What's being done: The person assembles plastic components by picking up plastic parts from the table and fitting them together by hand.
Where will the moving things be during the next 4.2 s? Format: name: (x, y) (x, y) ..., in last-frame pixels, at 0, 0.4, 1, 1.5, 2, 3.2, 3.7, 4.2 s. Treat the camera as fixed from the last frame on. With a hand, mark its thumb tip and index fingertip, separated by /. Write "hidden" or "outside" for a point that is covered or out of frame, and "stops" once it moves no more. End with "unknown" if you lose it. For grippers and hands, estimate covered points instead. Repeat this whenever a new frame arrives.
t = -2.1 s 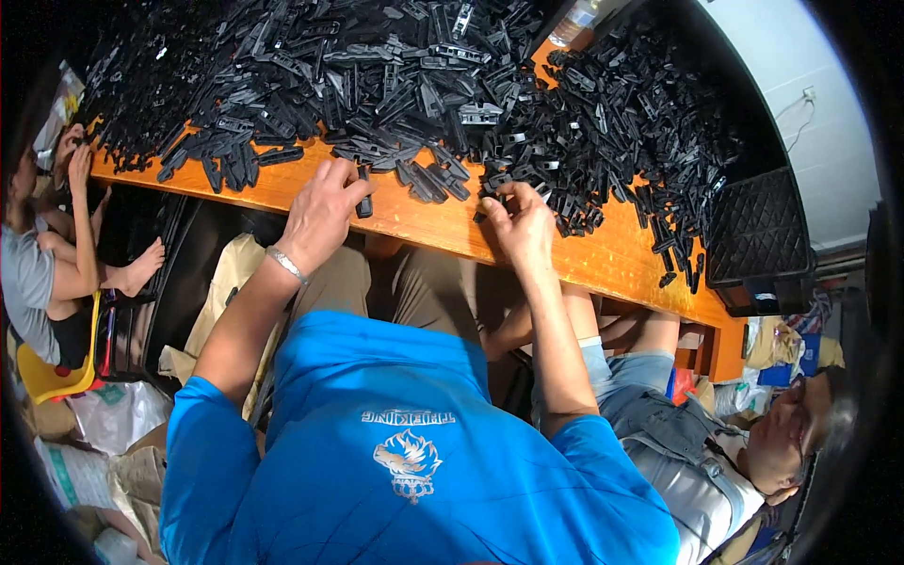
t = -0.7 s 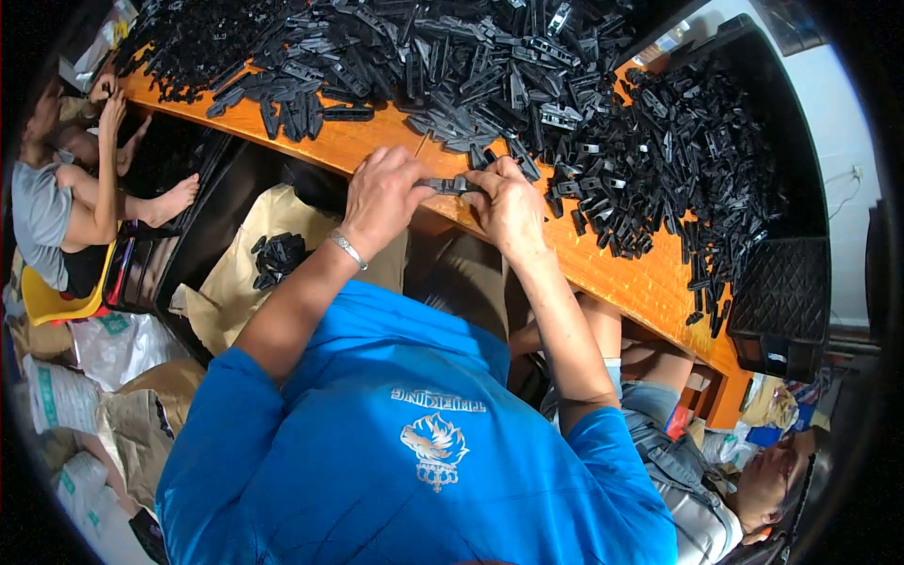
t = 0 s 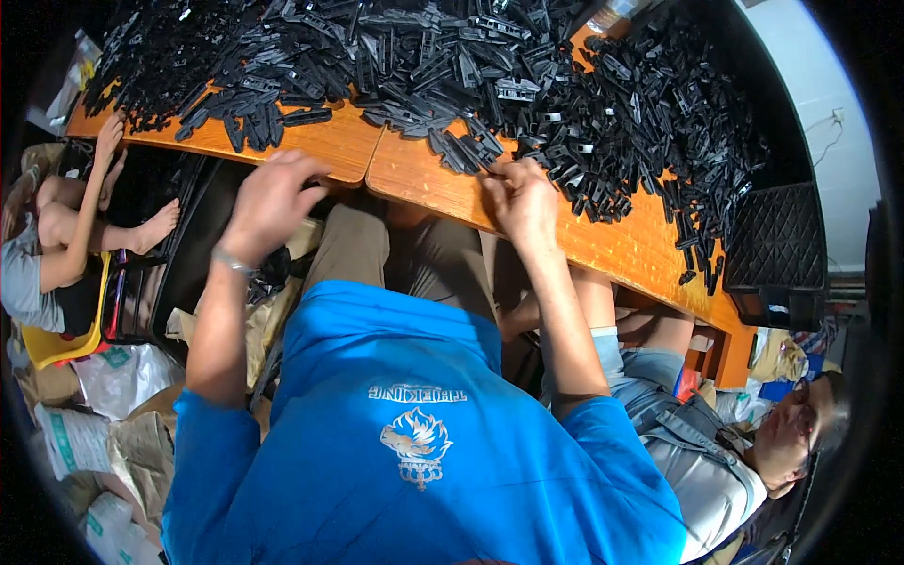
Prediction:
long black plastic shell: (449, 153) (449, 153) (466, 167) (435, 179) (428, 176) (400, 196) hidden hidden
small black plastic clip: hidden hidden (521, 178) (518, 186) (458, 228) (414, 199) hidden hidden
left hand: (321, 196)/(330, 174) (438, 153)/(445, 148) (443, 169)/(453, 164) (429, 177)/(435, 163) (443, 221)/(441, 216) (378, 201)/(379, 186) (457, 172)/(471, 153) (462, 175)/(461, 162)
right hand: (485, 187)/(488, 173) (519, 186)/(531, 166) (520, 191)/(527, 172) (524, 194)/(519, 179) (460, 222)/(458, 214) (437, 206)/(435, 191) (523, 183)/(532, 165) (528, 185)/(528, 169)

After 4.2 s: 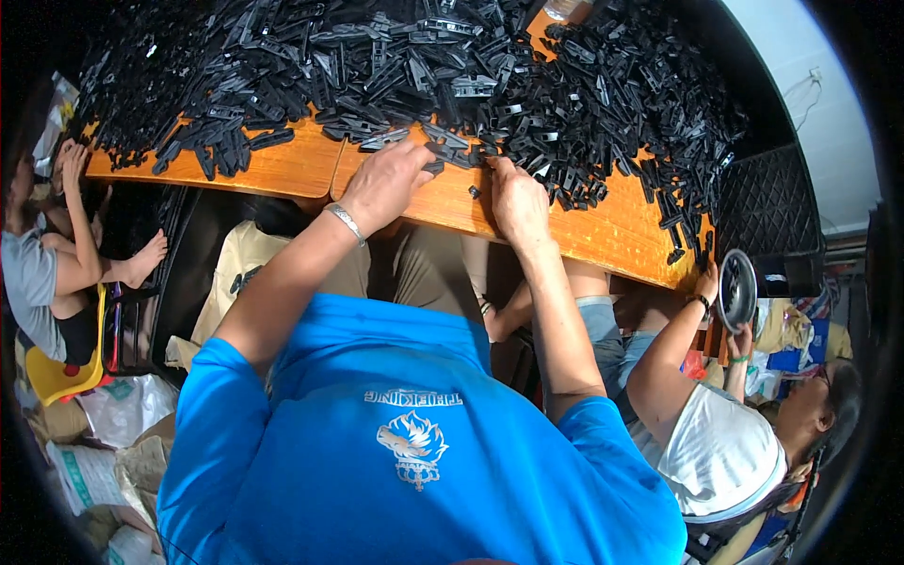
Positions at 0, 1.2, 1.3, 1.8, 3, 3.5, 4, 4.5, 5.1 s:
long black plastic shell: (427, 164) (410, 177) (409, 179) (399, 183) hidden hidden hidden hidden hidden
long black plastic shell: hidden hidden hidden hidden (436, 171) (309, 223) hidden hidden hidden
small black plastic clip: hidden hidden hidden hidden (455, 170) (320, 225) hidden hidden hidden
small black plastic clip: hidden hidden hidden hidden hidden hidden (477, 157) (472, 177) (431, 174)
left hand: (426, 178)/(424, 165) (401, 186)/(396, 175) (399, 186)/(393, 175) (395, 190)/(388, 179) (424, 180)/(420, 166) (303, 220)/(304, 201) (450, 150)/(453, 144) (426, 174)/(423, 141) (399, 186)/(396, 173)
right hand: (496, 180)/(495, 164) (440, 188)/(435, 168) (437, 187)/(431, 167) (416, 193)/(414, 174) (464, 179)/(462, 162) (436, 195)/(431, 181) (479, 168)/(486, 158) (471, 184)/(482, 164) (444, 186)/(439, 166)

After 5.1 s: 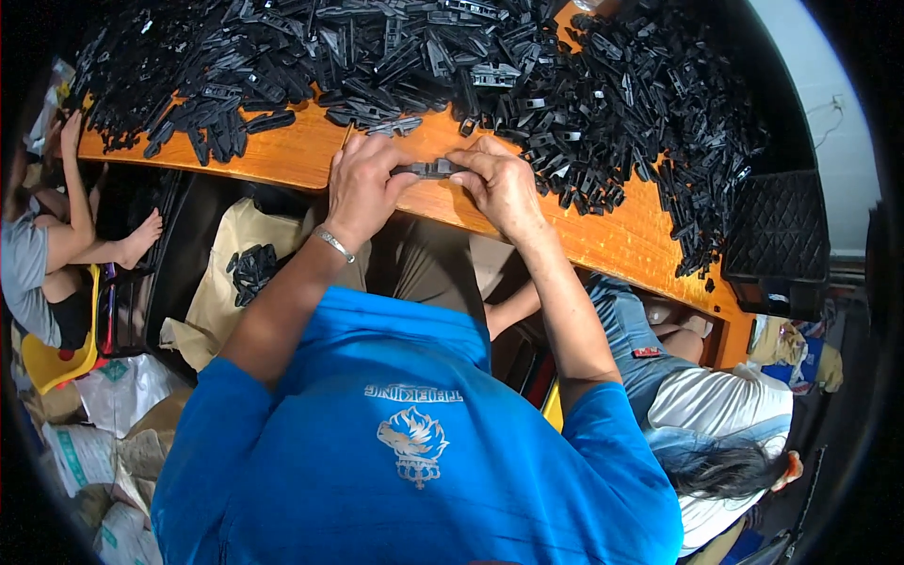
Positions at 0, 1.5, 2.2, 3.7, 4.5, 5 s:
heap of small black plastic clips: (568, 147) (536, 145) (536, 150) (537, 153) stops
left hand: (409, 177)/(407, 163) (327, 165)/(329, 147) (331, 164)/(339, 150) stops
right hand: (458, 180)/(454, 158) (565, 162)/(585, 149) (592, 158)/(597, 152) (665, 155)/(654, 158) (625, 141)/(631, 137) (598, 140)/(601, 133)

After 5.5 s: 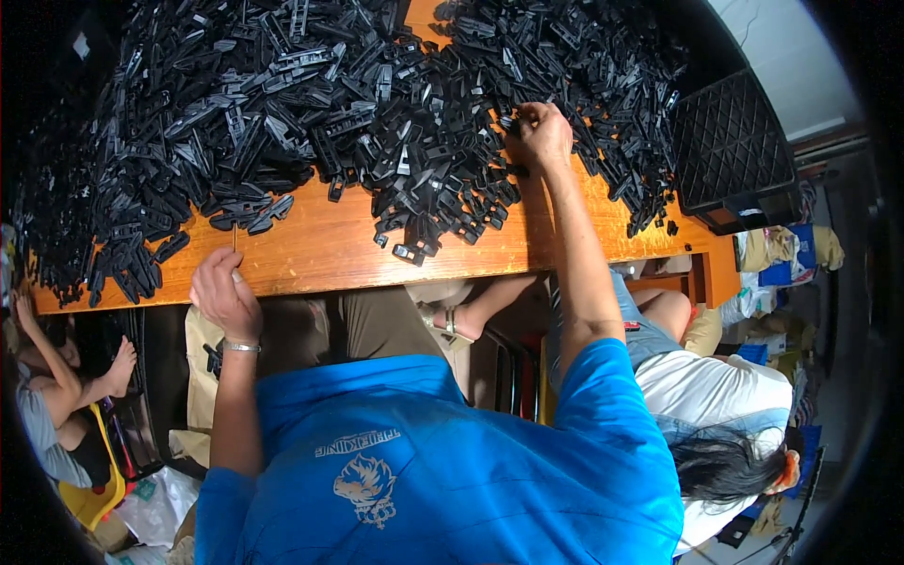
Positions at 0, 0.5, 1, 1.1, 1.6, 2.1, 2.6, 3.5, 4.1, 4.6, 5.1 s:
heap of small black plastic clips: (441, 172) (441, 172) (437, 169) (436, 168) (417, 150) (412, 142) (426, 130) (402, 155) stops
long black plastic shell: hidden hidden hidden hidden hidden hidden hidden (252, 249) (242, 258) (245, 258) (238, 263)
small black plastic clip: hidden hidden hidden hidden hidden hidden hidden hidden hidden (344, 190) (285, 244)
left hand: (232, 268)/(235, 254) (233, 267)/(235, 254) (237, 267)/(236, 250) (243, 268)/(235, 248) (365, 222)/(364, 174) (304, 229)/(309, 197) (270, 230)/(271, 215) (245, 251)/(241, 243) (240, 270)/(232, 255) (241, 272)/(233, 258) (235, 275)/(225, 261)
right hand: (522, 118)/(522, 108) (527, 124)/(534, 114) (477, 196)/(507, 175) (443, 208)/(489, 177) (375, 200)/(423, 153) (354, 207)/(380, 158) (309, 211)/(320, 160) (347, 245)/(350, 227) (349, 232)/(349, 219) (342, 208)/(339, 182) (296, 254)/(291, 236)

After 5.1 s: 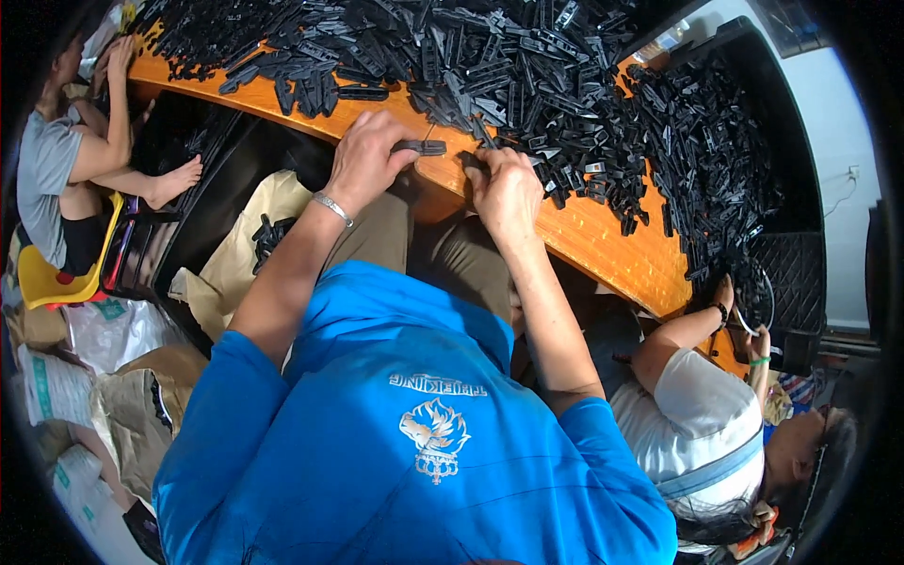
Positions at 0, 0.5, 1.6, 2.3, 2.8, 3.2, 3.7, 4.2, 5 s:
small black plastic clip: (470, 160) (449, 149) hidden hidden hidden hidden hidden hidden hidden
long black plastic shell: hidden hidden hidden (476, 181) (470, 177) (475, 175) (473, 176) (382, 181) hidden
small black plastic clip: hidden hidden (517, 187) (513, 191) (526, 201) (495, 174) (487, 177) (397, 183) hidden
left hand: (409, 155)/(410, 138) (412, 157)/(413, 143) (477, 143)/(485, 139) (469, 171)/(472, 165) (474, 157)/(468, 150) (456, 180)/(457, 166) (456, 177)/(459, 165) (365, 186)/(366, 171) (431, 125)/(443, 113)
right hand: (474, 172)/(480, 156) (458, 161)/(458, 142) (520, 199)/(523, 181) (512, 203)/(519, 187) (522, 210)/(529, 194) (494, 187)/(501, 168) (489, 188)/(497, 170) (474, 203)/(479, 189) (526, 192)/(526, 181)

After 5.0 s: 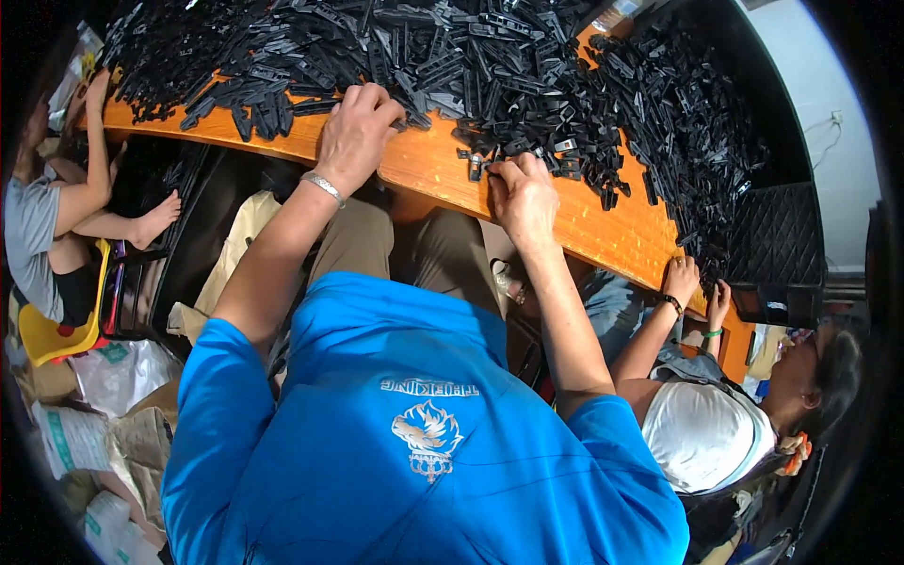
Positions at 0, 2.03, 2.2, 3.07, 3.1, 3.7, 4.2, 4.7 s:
long black plastic shell: (397, 123) (400, 153) (386, 165) hidden hidden hidden hidden hidden
small black plastic clip: (493, 165) (409, 152) (397, 165) hidden hidden hidden hidden hidden
long black plastic shell: hidden hidden hidden (416, 122) (415, 122) (396, 136) stops
small black plastic clip: hidden hidden hidden (439, 144) (438, 144) (437, 159) (412, 143) (409, 140)
left hand: (389, 127)/(398, 114) (398, 162)/(394, 152) (372, 174)/(367, 162) (398, 125)/(408, 108) (399, 124)/(408, 108) (385, 126)/(387, 123) (378, 152)/(382, 136) (379, 150)/(380, 137)
right hand: (495, 180)/(494, 168) (414, 164)/(413, 147) (421, 167)/(420, 155) (445, 154)/(448, 140) (446, 154)/(448, 140) (450, 169)/(443, 151) (419, 153)/(421, 134) (425, 146)/(416, 130)

